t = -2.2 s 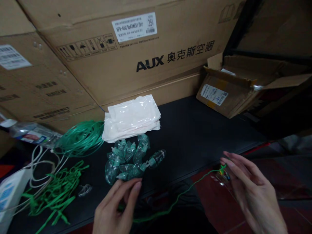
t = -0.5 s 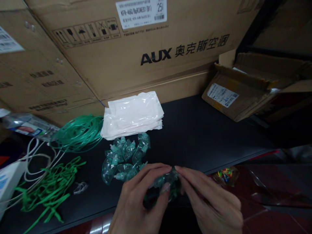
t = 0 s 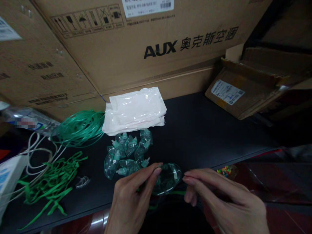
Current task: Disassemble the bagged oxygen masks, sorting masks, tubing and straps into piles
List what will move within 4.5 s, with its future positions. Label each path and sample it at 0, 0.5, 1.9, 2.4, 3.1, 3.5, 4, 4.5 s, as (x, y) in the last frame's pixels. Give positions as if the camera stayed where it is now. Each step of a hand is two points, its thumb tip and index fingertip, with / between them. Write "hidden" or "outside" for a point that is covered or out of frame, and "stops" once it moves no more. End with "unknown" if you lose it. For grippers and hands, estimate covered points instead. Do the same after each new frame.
clear green oxygen mask: (167, 178) (165, 191) (167, 195) (165, 189) (160, 193) (158, 187) (151, 186) (139, 191)
green elastic strap: (175, 193) (166, 204) (166, 185) (164, 190) (159, 186) (155, 190) (147, 181) (135, 187)
left hand: (156, 173)/(163, 165) (155, 182)/(164, 174) (155, 191)/(159, 184) (155, 187)/(156, 181) (149, 191)/(154, 183) (145, 190)/(151, 184) (139, 185)/(145, 180) (126, 189)/(133, 185)
right hand: (187, 179)/(186, 179) (177, 182)/(162, 185) (173, 186)/(166, 190) (174, 189)/(168, 191) (165, 187)/(162, 195) (161, 185)/(158, 192) (151, 178)/(147, 177) (140, 185)/(133, 180)

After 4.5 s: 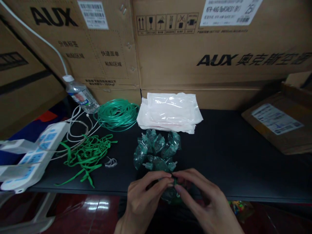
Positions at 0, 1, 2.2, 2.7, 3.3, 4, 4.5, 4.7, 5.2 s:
clear green oxygen mask: (172, 191) (192, 188) (190, 163) (190, 157) (199, 184) (199, 184) (191, 204) (194, 211) (196, 227)
green elastic strap: (175, 186) (200, 190) (197, 161) (200, 174) (217, 189) (211, 200) (218, 225) (215, 231) outside
left hand: (168, 184)/(173, 183) (180, 172)/(190, 179) (188, 151)/(189, 153) (185, 148)/(187, 148) (192, 171)/(197, 181) (195, 186)/(198, 189) (190, 196)/(192, 193) (192, 196)/(190, 205) (194, 198)/(189, 218)
right hand: (177, 185)/(172, 178) (203, 175)/(193, 172) (182, 194)/(181, 182) (192, 192)/(175, 193) (223, 192)/(205, 185) (226, 192)/(207, 187) (206, 187)/(199, 181) (206, 197)/(198, 191) (206, 207)/(202, 213)

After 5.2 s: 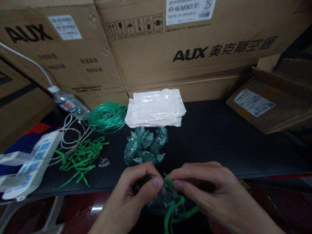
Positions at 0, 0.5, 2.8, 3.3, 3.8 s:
clear green oxygen mask: (163, 200) (161, 211) (157, 208) (159, 195) (169, 191)
green elastic strap: (175, 208) (172, 217) hidden (164, 188) (169, 194)
left hand: (161, 178)/(161, 195) (161, 180)/(153, 204) (152, 190)/(154, 182) (157, 177)/(158, 192) (160, 194)/(164, 201)
right hand: (169, 183)/(162, 187) (165, 192)/(160, 194) (172, 208)/(154, 200) (175, 197)/(164, 208) (195, 216)/(191, 193)

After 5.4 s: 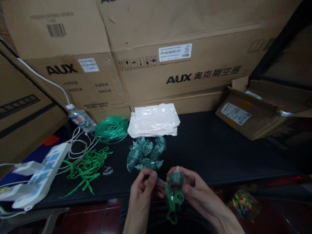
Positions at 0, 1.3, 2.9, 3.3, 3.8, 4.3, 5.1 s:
clear green oxygen mask: (176, 183) (195, 144) (198, 151) (216, 152) (217, 164) (211, 170) (209, 164)
green elastic strap: (170, 201) (187, 150) (194, 158) (211, 165) (212, 178) (209, 179) hidden
coiled green tubing: hidden (112, 129) (74, 87) (159, 122) (167, 153) (168, 151) (170, 147)
left hand: (156, 172)/(155, 179) (115, 129)/(114, 127) (45, 64)/(52, 69) (134, 101)/(143, 105) (159, 145)/(152, 137) (178, 169)/(181, 160) (182, 171)/(188, 164)
right hand: (184, 189)/(169, 175) (198, 138)/(196, 142) (201, 146)/(199, 146) (222, 144)/(209, 148) (221, 157)/(216, 158) (213, 164)/(207, 161) (199, 173)/(194, 159)

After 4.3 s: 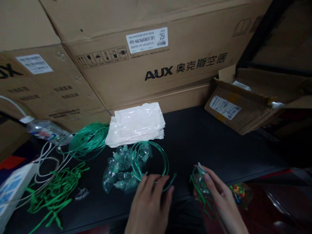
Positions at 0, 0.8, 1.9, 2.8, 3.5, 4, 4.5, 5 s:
clear green oxygen mask: (201, 180) (195, 182) (181, 198) (176, 188) (175, 180) (170, 159) (180, 165) (194, 166)
green elastic strap: (199, 192) hidden (186, 213) (204, 179) (177, 161) (165, 152) (174, 157) (184, 163)
coiled green tubing: (150, 164) (151, 160) (150, 162) (152, 161) (152, 167) (148, 161) (160, 167) (173, 170)
left hand: (163, 186)/(165, 174) (164, 191)/(171, 182) (159, 193)/(165, 188) (158, 187)/(163, 186) (136, 161)/(135, 167) (132, 153)/(136, 157) (150, 156)/(147, 151) (160, 152)/(162, 151)
right hand: (202, 175)/(197, 167) (183, 195)/(178, 175) (174, 193)/(171, 186) (177, 191)/(164, 181) (179, 184)/(167, 167) (181, 163)/(160, 164) (173, 166)/(174, 163) (186, 169)/(184, 153)

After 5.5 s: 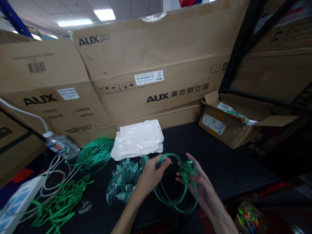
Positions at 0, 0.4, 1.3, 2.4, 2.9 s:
clear green oxygen mask: (190, 170) (185, 181) (188, 172) (184, 165) hidden
green elastic strap: (185, 172) (181, 185) (183, 176) (182, 169) hidden
coiled green tubing: (175, 184) (171, 195) (180, 193) (180, 183) hidden
left hand: (168, 158)/(172, 163) (168, 160)/(168, 156) (176, 165)/(179, 175) (158, 151)/(159, 144) (126, 146)/(127, 141)
right hand: (193, 171)/(187, 155) (176, 174)/(175, 172) (182, 171)/(182, 168) (180, 164)/(181, 161) unknown

